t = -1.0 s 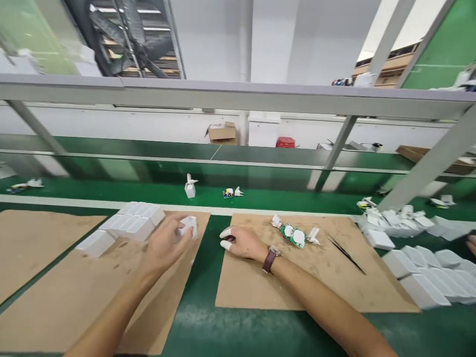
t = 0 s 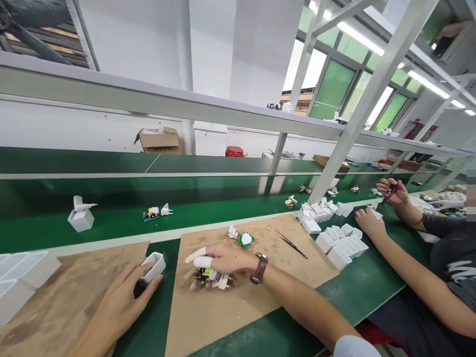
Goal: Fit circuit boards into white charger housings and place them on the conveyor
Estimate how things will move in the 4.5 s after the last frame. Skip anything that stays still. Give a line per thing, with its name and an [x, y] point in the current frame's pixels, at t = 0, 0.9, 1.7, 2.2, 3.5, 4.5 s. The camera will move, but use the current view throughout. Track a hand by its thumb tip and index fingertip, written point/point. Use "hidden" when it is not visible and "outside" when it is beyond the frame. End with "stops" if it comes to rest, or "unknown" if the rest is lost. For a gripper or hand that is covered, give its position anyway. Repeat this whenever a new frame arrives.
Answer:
white charger housing: [152, 267] [157, 270] [157, 280] [149, 281] [155, 281] [157, 302]
circuit board with plug: [206, 277] [200, 259] [159, 263] [149, 275] [157, 272] [146, 297]
left hand: [157, 274]/[155, 266] [163, 277]/[154, 256] [161, 293]/[157, 262] [155, 287]/[156, 263] [157, 287]/[163, 262] [160, 287]/[161, 268]
right hand: [188, 266]/[186, 271] [210, 271]/[209, 264] [186, 269]/[168, 245] [183, 277]/[160, 256] [186, 279]/[164, 254] [179, 294]/[165, 293]

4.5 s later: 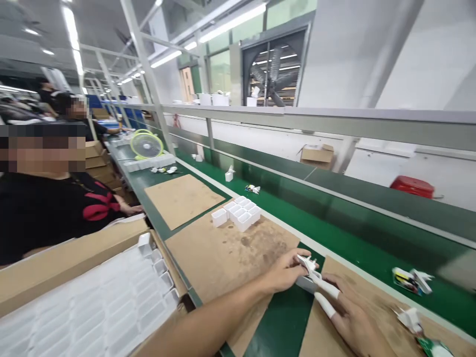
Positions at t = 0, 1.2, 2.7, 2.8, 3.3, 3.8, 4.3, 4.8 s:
white charger housing: [307, 281] [321, 259] [310, 264] [308, 265] [311, 266] [312, 266] [312, 269] [308, 269]
circuit board with plug: [309, 272] [319, 254] [309, 262] [307, 263] [311, 264] [312, 262] hidden hidden
circuit board with plug: outside outside outside [457, 272] [397, 243] [381, 300] [376, 311] [376, 311]
circuit board with plug: outside outside outside outside [387, 232] [384, 288] [381, 293] [381, 293]
left hand: [314, 272]/[313, 256] [311, 253]/[309, 233] [300, 242]/[302, 236] [301, 244]/[303, 237] [305, 247]/[307, 240] [306, 245]/[305, 238] [307, 248]/[308, 241] [306, 249]/[304, 236]
right hand: [325, 294]/[315, 281] [325, 275]/[317, 258] outside [457, 270]/[454, 264] [386, 240]/[388, 237] [387, 311]/[358, 279] [319, 284]/[308, 265] [309, 275]/[306, 268]

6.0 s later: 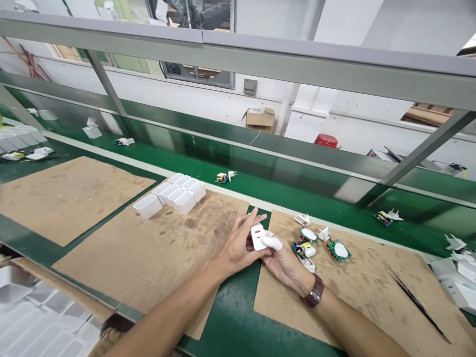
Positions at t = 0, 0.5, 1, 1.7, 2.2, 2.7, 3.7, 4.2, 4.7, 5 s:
white charger housing: [258, 237] [256, 230] [236, 214] [223, 213] [229, 185] [219, 171] stops
white charger housing: [147, 205] [147, 205] [147, 205] [147, 205] [147, 205] [147, 205] [257, 220] [255, 224] [258, 236] [258, 234]
circuit board with plug: [303, 251] [303, 251] [303, 251] [303, 251] [303, 251] [303, 251] [303, 251] [306, 254] [293, 273] [293, 268]
left hand: [271, 250]/[258, 207] [261, 242]/[266, 216] [260, 227]/[254, 203] [254, 222]/[244, 205] [260, 190]/[253, 180] [245, 194]/[242, 178] [258, 221]/[260, 206] [259, 228]/[261, 212] [262, 247]/[264, 223] [263, 246]/[265, 221]
right hand: [262, 239]/[256, 225] [257, 239]/[261, 226] [262, 225]/[262, 211] [254, 249]/[248, 244] [251, 249]/[245, 244] [251, 251]/[245, 247] [261, 267]/[258, 260] [307, 260]/[299, 248] [305, 276]/[298, 260] [328, 232]/[323, 219]

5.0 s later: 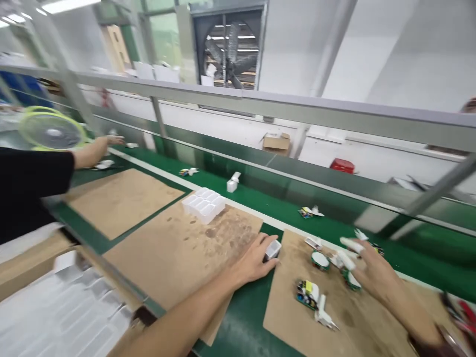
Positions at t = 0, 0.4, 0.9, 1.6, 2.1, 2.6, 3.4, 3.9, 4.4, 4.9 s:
circuit board with plug: [307, 293] [307, 293] [307, 293] [307, 293] [307, 293] [309, 290] [284, 243] [283, 245] stops
circuit board with plug: [374, 248] [358, 239] [296, 208] [320, 243] [338, 263] stops
circuit board with plug: [306, 212] [306, 212] [291, 210] [302, 236] stops
left hand: [277, 262]/[280, 238] [273, 255]/[277, 236] [277, 269]/[280, 243] [276, 258]/[279, 237] [276, 254]/[278, 233] [283, 270]/[282, 236] [272, 252]/[275, 229] [270, 250]/[278, 230] [270, 251]/[281, 234] [271, 251]/[282, 237]
right hand: [343, 258]/[339, 244] [355, 237]/[353, 231] [291, 208]/[292, 199] [308, 242]/[294, 233] [319, 243]/[317, 232] [316, 307]/[310, 278] [293, 258]/[291, 231] stops

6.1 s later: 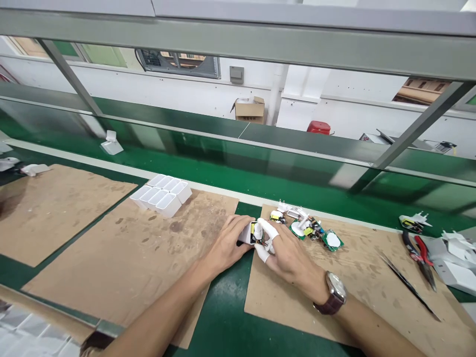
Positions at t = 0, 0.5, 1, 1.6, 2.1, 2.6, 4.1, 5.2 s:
white charger housing: [246, 232] [244, 240] [244, 239] [233, 229] [236, 233] [237, 232] [246, 230] hidden
circuit board with plug: [256, 231] [248, 229] hidden hidden [239, 228] [238, 227] hidden hidden
left hand: [252, 240]/[257, 223] [248, 233]/[251, 216] [252, 239]/[249, 210] [235, 234]/[221, 195] [229, 212]/[226, 198] [230, 211]/[227, 199] [250, 236]/[251, 215] unknown
right hand: [262, 243]/[256, 218] [261, 239]/[251, 224] [256, 244]/[243, 235] [250, 236]/[239, 229] [247, 239]/[239, 227] [246, 239]/[237, 231] [251, 226]/[243, 226] [244, 241]/[242, 221]

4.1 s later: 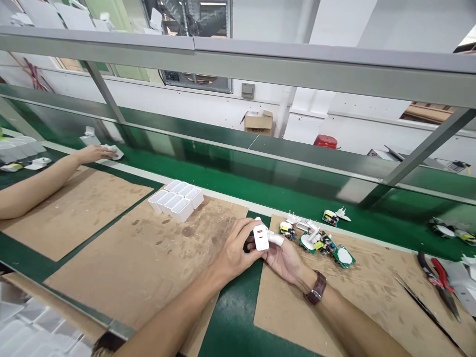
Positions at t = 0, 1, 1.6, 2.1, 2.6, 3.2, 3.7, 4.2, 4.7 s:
white charger housing: [261, 237] hidden [260, 179] stops
white charger housing: [156, 200] [156, 200] [156, 200] [162, 200] [255, 222] [253, 230] [256, 235] stops
circuit board with plug: [344, 256] [344, 256] [344, 256] [344, 256] [344, 256] [371, 243] [327, 281] stops
right hand: [264, 234]/[255, 234] [256, 249]/[255, 228] [253, 250]/[247, 243] [253, 252]/[248, 245] [273, 256]/[266, 243] [374, 234]/[358, 231] [314, 279]/[318, 262] [321, 242]/[317, 230] [327, 296]/[324, 264]

